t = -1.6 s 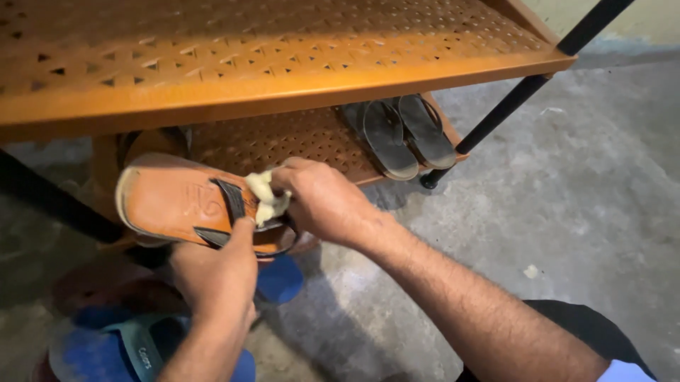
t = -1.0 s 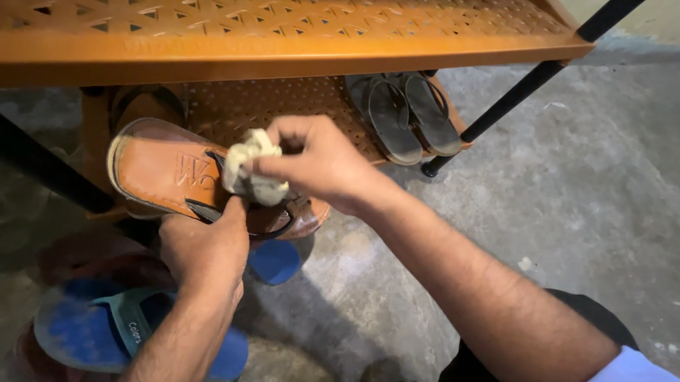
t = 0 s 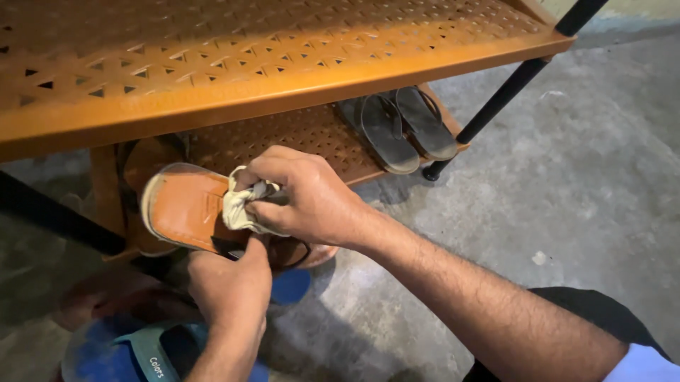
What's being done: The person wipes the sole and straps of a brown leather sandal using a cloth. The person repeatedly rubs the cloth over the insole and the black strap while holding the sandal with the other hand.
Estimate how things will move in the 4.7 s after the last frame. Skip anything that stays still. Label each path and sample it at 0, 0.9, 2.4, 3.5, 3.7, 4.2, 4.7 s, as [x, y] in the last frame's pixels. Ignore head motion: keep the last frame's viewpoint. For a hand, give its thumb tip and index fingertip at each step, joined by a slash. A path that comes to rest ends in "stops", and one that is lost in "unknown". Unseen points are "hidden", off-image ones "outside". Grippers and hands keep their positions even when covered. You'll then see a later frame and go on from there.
brown leather sandal with black straps: [234, 221] [180, 212] [261, 223] [252, 225] [236, 205] [222, 209] [221, 212]
pale yellow cloth: [249, 204] [291, 225] [245, 169] [232, 198] [266, 214] [233, 215] [230, 209]
left hand: [258, 228]/[228, 224] [211, 222]/[196, 212] [251, 237]/[233, 242] [248, 237]/[228, 249] [238, 229]/[220, 249] [228, 231]/[211, 246] [226, 233]/[213, 252]
right hand: [260, 210]/[249, 187] [306, 230]/[296, 219] [251, 167]/[248, 147] [242, 200]/[237, 184] [269, 238]/[260, 232] [246, 224]/[243, 211] [238, 223]/[229, 207]

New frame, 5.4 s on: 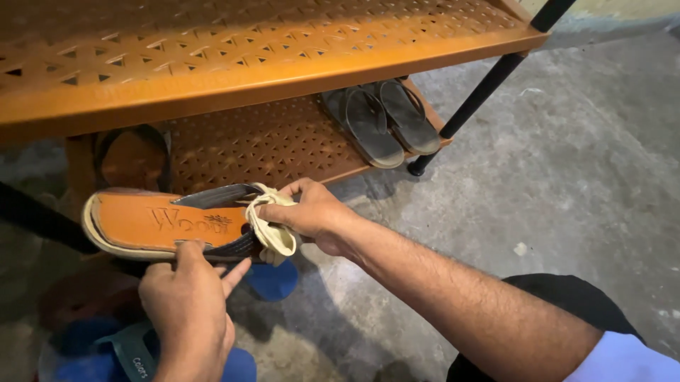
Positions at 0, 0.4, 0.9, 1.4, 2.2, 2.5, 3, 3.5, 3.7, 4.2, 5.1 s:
brown leather sandal with black straps: [191, 225] [200, 231] [264, 213] [247, 229] [238, 259] [240, 249] [227, 240] [238, 216] [238, 206] [221, 219] [218, 213]
pale yellow cloth: [271, 223] [279, 230] [235, 205] [274, 207] [323, 210] [275, 248] [247, 247] [270, 247] [267, 241] [280, 231] [263, 214]
left hand: [196, 241]/[207, 247] [205, 250]/[220, 255] [221, 230]/[224, 223] [251, 236]/[233, 213] [220, 228]/[197, 204] [219, 223]/[211, 212] [217, 217]/[200, 210] [199, 209]/[204, 223] [190, 213]/[192, 230] [185, 231]/[176, 218] [192, 227]/[180, 208]
right hand: [262, 214]/[280, 203] [277, 217]/[281, 202] [268, 198]/[237, 177] [257, 217]/[218, 195] [341, 191]/[322, 196] [280, 234]/[260, 221] [238, 282]/[250, 230] [266, 227]/[266, 210] [268, 222]/[260, 209] [291, 222]/[271, 213] [273, 219]/[259, 202]

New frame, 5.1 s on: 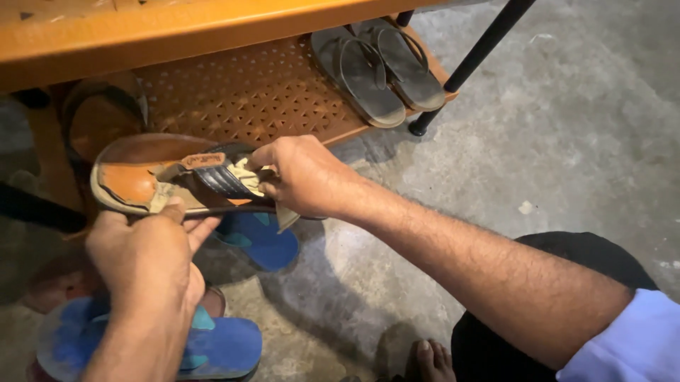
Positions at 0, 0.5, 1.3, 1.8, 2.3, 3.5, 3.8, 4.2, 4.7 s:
brown leather sandal with black straps: [204, 180] [215, 183] [200, 178] [181, 176] [191, 178] [219, 190] [247, 211] [237, 193] [238, 191]
pale yellow cloth: [253, 180] [220, 196] [245, 175] [245, 185] [252, 171] [253, 170] [197, 154] [253, 168] [248, 158]
left hand: [175, 196]/[162, 176] [186, 201]/[166, 175] [173, 205]/[159, 186] [152, 203]/[134, 184] [162, 208]/[144, 192] [181, 203]/[167, 192] [210, 207]/[196, 188] [213, 202]/[196, 189] [209, 205]/[192, 193]
right hand: [264, 186]/[248, 169] [267, 204]/[230, 194] [267, 183]/[279, 175] [271, 189]/[259, 169] [248, 181]/[280, 185] [261, 175]/[261, 164] [210, 163]/[210, 143] [256, 164]/[261, 158] [253, 162]/[254, 146]

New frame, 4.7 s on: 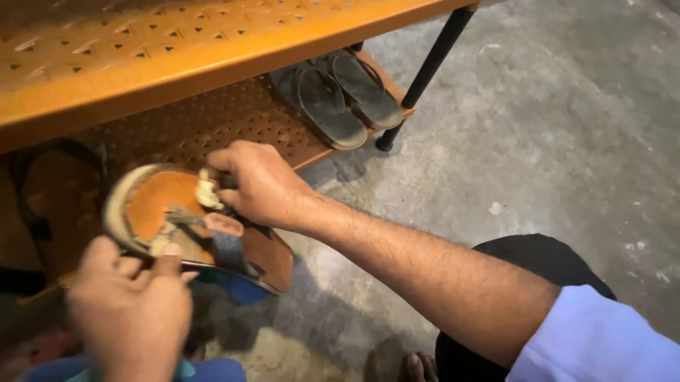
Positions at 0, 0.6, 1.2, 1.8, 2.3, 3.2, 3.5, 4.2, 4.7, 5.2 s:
brown leather sandal with black straps: [202, 228] [202, 236] [158, 231] [160, 231] [130, 222] [150, 232] [155, 235] [175, 219] [180, 218] [186, 223]
pale yellow cloth: [209, 192] [158, 196] [220, 209] [186, 243] [178, 230] [214, 213] [217, 202] [252, 171] [264, 162] [221, 186]
left hand: [171, 246]/[152, 237] [169, 249]/[152, 241] [114, 253]/[96, 252] [115, 254]/[117, 248] [93, 260]/[111, 257] [138, 264]/[119, 240] [142, 274]/[123, 251] [164, 265]/[141, 237] [163, 269]/[143, 237] [175, 263]/[157, 238]
right hand: [215, 196]/[215, 180] [169, 203]/[165, 186] [237, 197]/[237, 189] [222, 240]/[197, 227] [206, 227]/[180, 222] [230, 212]/[231, 205] [216, 213]/[239, 205] [260, 180]/[254, 170] [268, 168]/[263, 160] [228, 204]/[219, 194]

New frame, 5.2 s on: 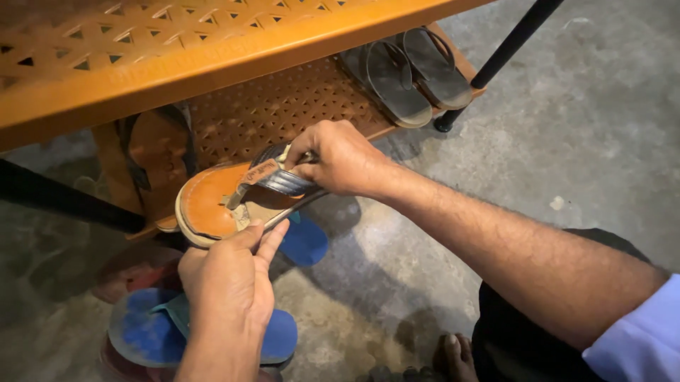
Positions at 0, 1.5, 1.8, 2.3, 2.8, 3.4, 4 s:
brown leather sandal with black straps: [263, 189] [282, 198] [262, 195] [264, 191] [291, 192] [280, 195] [282, 193]
pale yellow cloth: [293, 157] [231, 157] [227, 181] [228, 186] [277, 150] [259, 154] [284, 155]
left hand: [254, 223]/[237, 200] [286, 241]/[271, 207] [260, 228]/[245, 198] [258, 235]/[248, 201] [284, 219]/[272, 201] [274, 226]/[265, 206] [264, 218]/[255, 197]
right hand: [299, 174]/[291, 164] [242, 184]/[217, 166] [248, 216]/[223, 190] [248, 211]/[230, 185] [287, 168]/[277, 146] [265, 171]/[257, 154] [300, 160]/[290, 149]

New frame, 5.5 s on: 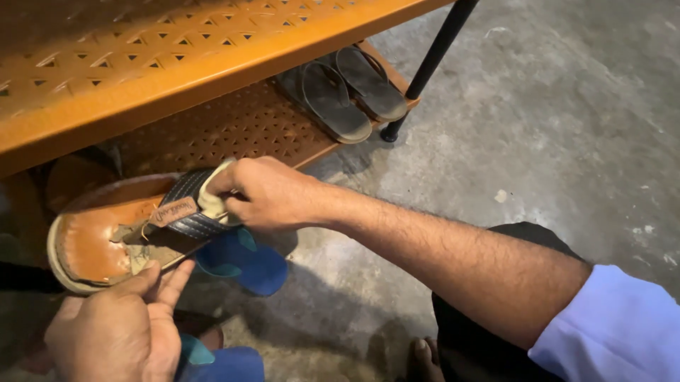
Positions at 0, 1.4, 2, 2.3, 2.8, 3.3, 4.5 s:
brown leather sandal with black straps: [165, 225] [164, 222] [143, 219] [142, 221] [169, 232] [168, 239] [204, 239]
pale yellow cloth: [216, 195] [234, 180] [259, 168] [236, 179] [210, 212] [222, 221] [202, 221]
left hand: [140, 272]/[112, 246] [132, 272]/[116, 243] [107, 266]/[109, 246] [106, 271]/[109, 253] [145, 272]/[130, 241] [150, 273]/[130, 238] [177, 266]/[162, 246]
right hand: [231, 206]/[217, 195] [250, 184]/[246, 153] [265, 189]/[250, 172] [253, 200]/[241, 185] [219, 223]/[196, 214] [238, 222]/[220, 213] [238, 255]/[177, 214]

